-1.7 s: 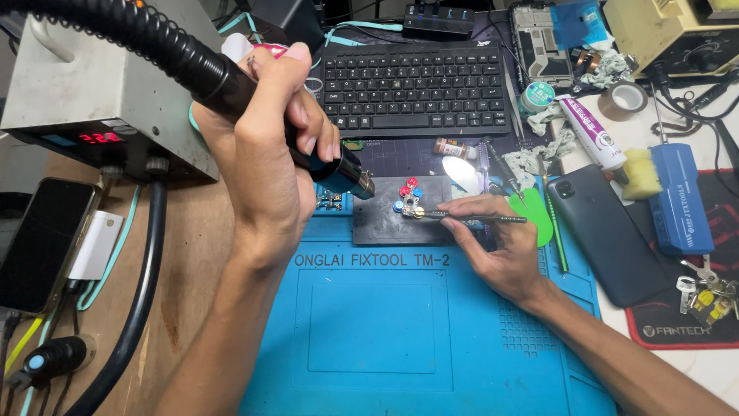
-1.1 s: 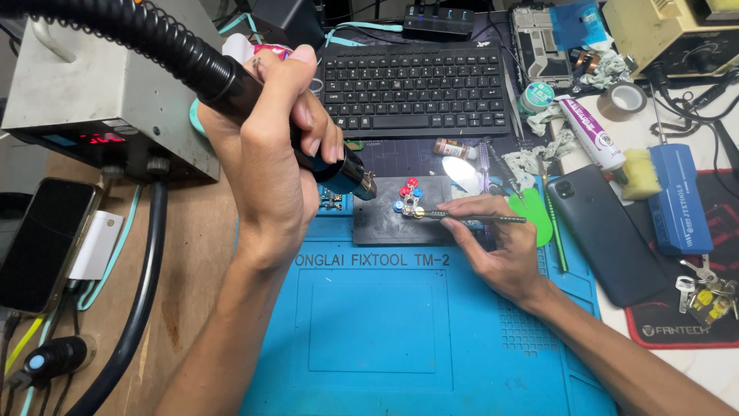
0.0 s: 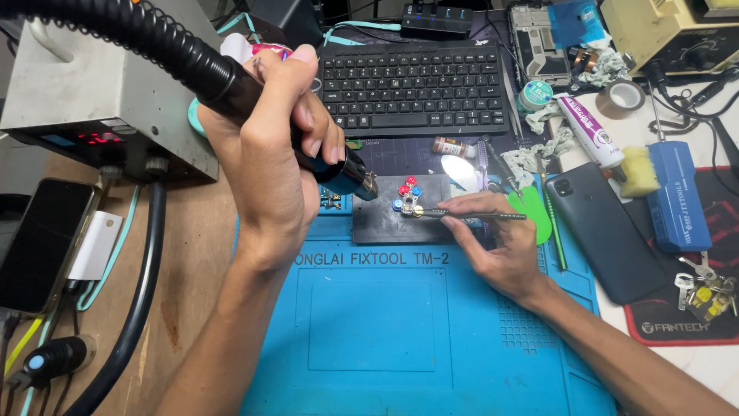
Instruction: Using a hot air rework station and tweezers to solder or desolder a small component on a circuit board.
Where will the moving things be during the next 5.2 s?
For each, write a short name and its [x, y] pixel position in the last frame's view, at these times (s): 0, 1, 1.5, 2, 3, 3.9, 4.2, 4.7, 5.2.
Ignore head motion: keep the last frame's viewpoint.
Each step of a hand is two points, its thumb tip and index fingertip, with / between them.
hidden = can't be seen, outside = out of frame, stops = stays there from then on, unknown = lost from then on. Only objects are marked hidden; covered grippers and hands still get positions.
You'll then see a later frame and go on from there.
black hot air gun with hose: [240, 94] [239, 95] [293, 118] [370, 157] [368, 155] [375, 157] stops
metal tweezers: [471, 214] [471, 214] [484, 206] stops
left hand: [309, 53]/[291, 126] [309, 51]/[288, 127] [362, 78]/[339, 147] [436, 123]/[387, 184] [433, 121]/[384, 180] [443, 124]/[394, 192] [443, 128]/[394, 189] [440, 127]/[390, 189] [438, 124]/[390, 189]
right hand: [446, 222]/[449, 208] [446, 221]/[449, 208] [462, 212]/[473, 199] stops

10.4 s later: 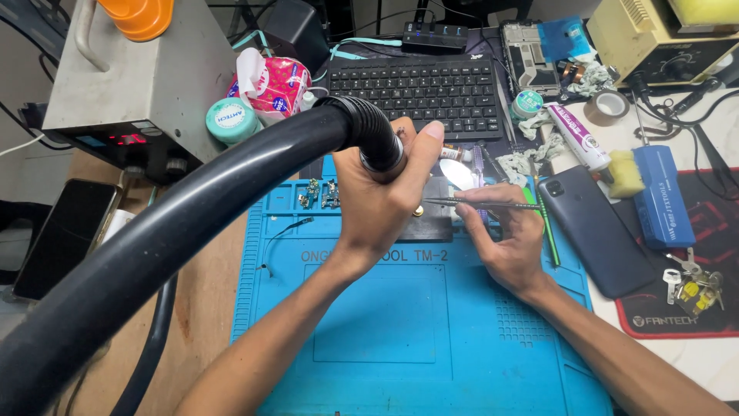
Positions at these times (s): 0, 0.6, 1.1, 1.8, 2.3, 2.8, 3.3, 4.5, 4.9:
metal tweezers: [483, 203] [483, 203] [482, 203] [483, 203] [484, 205] [483, 205] [478, 209] [475, 213] [471, 213]
right hand: [460, 208]/[465, 196] [461, 208]/[466, 197] [461, 206]/[467, 196] [461, 207]/[468, 196] [461, 208]/[468, 197] [460, 209]/[469, 197] [455, 215]/[461, 203] [450, 220]/[455, 206] [448, 220]/[451, 210]

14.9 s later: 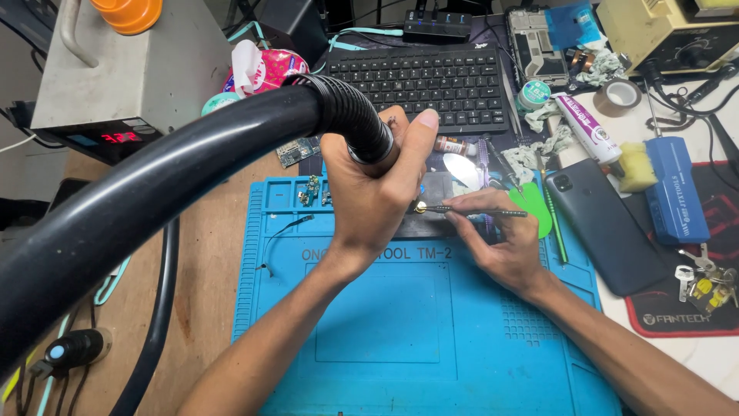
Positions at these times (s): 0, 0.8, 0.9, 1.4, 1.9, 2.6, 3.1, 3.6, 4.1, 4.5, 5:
black hot air gun with hose: [373, 149] [374, 150] [377, 151] [376, 149] [372, 146] [381, 153] [377, 151] [375, 149] [377, 152] [370, 156] [217, 166]
metal tweezers: [476, 211] [476, 212] [477, 211] [477, 212] [477, 211] [475, 210] [478, 210] [476, 212] [475, 213] [491, 202] [540, 194]
left hand: [430, 114]/[386, 176] [432, 115]/[388, 176] [434, 118]/[390, 176] [434, 116]/[387, 173] [428, 115]/[390, 176] [437, 119]/[395, 179] [434, 118]/[394, 178] [432, 117]/[388, 177] [434, 118]/[391, 175] [425, 115]/[387, 173] [264, 94]/[271, 163]
right hand: [450, 217]/[453, 207] [450, 215]/[454, 207] [451, 215]/[455, 207] [450, 215]/[455, 207] [451, 216]/[454, 206] [450, 216]/[454, 207] [453, 215]/[458, 204] [451, 215]/[453, 208] [451, 217]/[453, 208] [469, 208]/[478, 195] [529, 201]/[503, 192]

